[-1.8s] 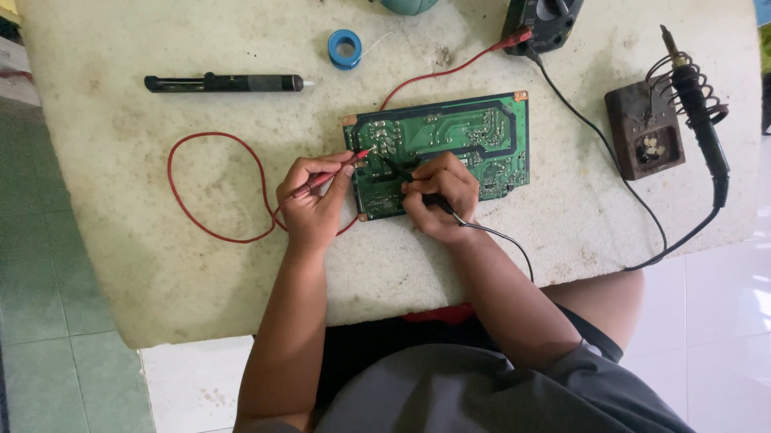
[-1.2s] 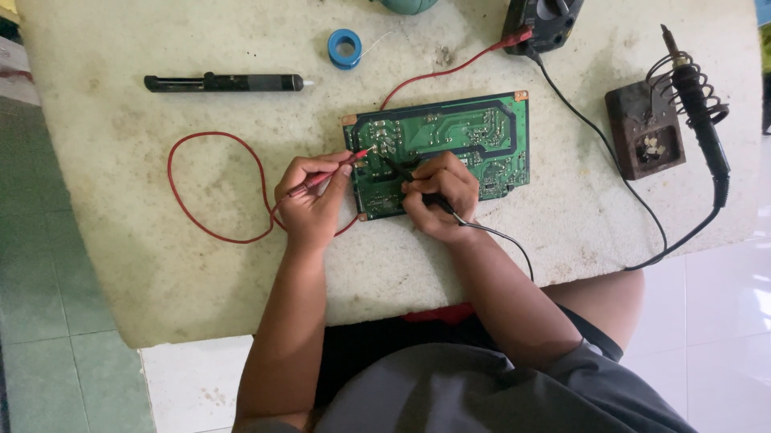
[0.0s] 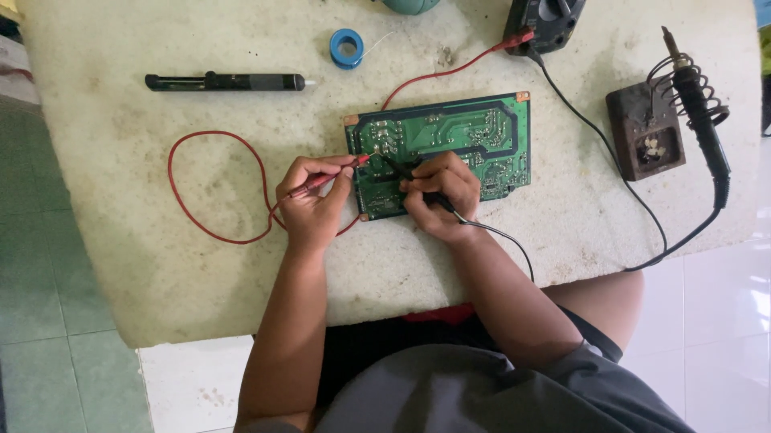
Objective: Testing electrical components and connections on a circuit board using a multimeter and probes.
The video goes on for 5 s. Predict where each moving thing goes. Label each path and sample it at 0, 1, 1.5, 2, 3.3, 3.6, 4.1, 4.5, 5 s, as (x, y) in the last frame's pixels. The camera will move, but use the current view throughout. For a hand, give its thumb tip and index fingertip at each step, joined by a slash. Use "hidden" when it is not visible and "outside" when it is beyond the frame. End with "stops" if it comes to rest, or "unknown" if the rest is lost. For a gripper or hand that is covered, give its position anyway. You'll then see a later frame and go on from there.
black multimeter probe: (423, 185) (422, 185) (424, 186) (427, 186) (427, 187) (427, 187) (427, 187) (449, 144) (439, 155)
right hand: (413, 182)/(418, 189) (414, 184)/(417, 191) (416, 182)/(420, 191) (418, 180)/(424, 190) (417, 181)/(423, 191) (415, 181)/(421, 191) (416, 180)/(423, 191) (434, 141)/(448, 144) (422, 150)/(437, 158)

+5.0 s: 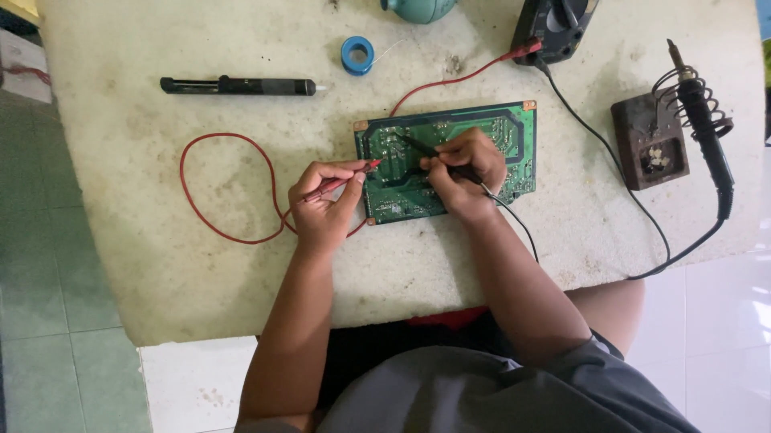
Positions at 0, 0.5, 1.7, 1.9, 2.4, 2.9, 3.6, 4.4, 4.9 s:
red multimeter probe: (339, 182) (340, 182) (340, 182) (340, 182) (340, 181) (323, 179) stops
black multimeter probe: (447, 161) (443, 162) (441, 161) (441, 161) (441, 162) (442, 161) (442, 162) (420, 165) (420, 165)
left hand: (364, 172)/(354, 177) (364, 172)/(354, 176) (365, 173)/(354, 177) (365, 173)/(355, 176) (364, 172)/(354, 176) (344, 166)/(333, 172) (338, 164)/(327, 169) stops
right hand: (431, 156)/(445, 164) (430, 155)/(441, 163) (428, 157)/(440, 165) (428, 157)/(438, 166) (429, 157)/(440, 165) (431, 155)/(441, 164) (430, 156)/(442, 165) (411, 168)/(416, 168) (411, 167)/(415, 168)

